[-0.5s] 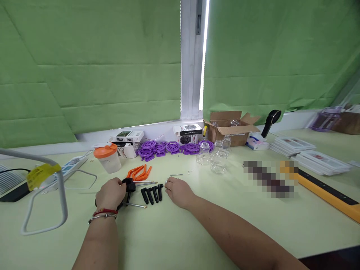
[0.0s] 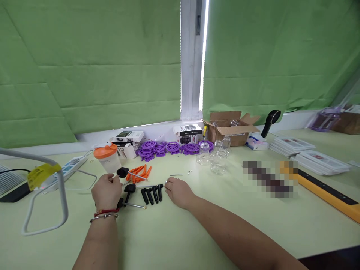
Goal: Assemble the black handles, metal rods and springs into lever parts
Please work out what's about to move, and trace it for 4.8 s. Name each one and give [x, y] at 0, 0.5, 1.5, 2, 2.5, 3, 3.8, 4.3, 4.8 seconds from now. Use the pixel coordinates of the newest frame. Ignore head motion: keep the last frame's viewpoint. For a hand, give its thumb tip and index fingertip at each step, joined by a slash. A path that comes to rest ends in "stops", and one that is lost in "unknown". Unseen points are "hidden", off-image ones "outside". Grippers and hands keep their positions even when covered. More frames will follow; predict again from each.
black handle with metal rod: [123, 173] [112, 167] [115, 167] [133, 166] [155, 167] [165, 163] [164, 170] [168, 176] [168, 179]
orange bent plastic lever: [145, 176] [145, 176] [146, 179] [173, 156] [187, 162] [189, 161] [183, 168] [183, 170] [182, 174]
left hand: [118, 178]/[115, 176] [114, 176]/[114, 175] [121, 174]/[120, 174] [137, 174]/[137, 175] [157, 174]/[157, 175] [166, 171]/[166, 172] [167, 175]/[167, 175] [176, 182]/[171, 172] [176, 184]/[171, 173]
right hand: [167, 190]/[166, 191] [168, 187]/[165, 189] [152, 178]/[150, 179] [176, 157]/[173, 158] [191, 161]/[188, 164] [193, 161]/[190, 164] [186, 168]/[182, 165] [184, 175]/[183, 168] [182, 178]/[181, 171]

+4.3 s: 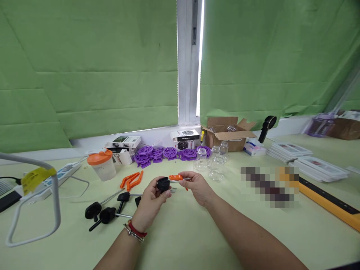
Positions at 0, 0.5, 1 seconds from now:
black handle with metal rod: [163, 184] [163, 187] [165, 192]
orange bent plastic lever: [179, 178] [177, 181] [174, 185]
right hand: [180, 182]/[179, 175] [178, 185]/[177, 179] [176, 190]/[174, 182]

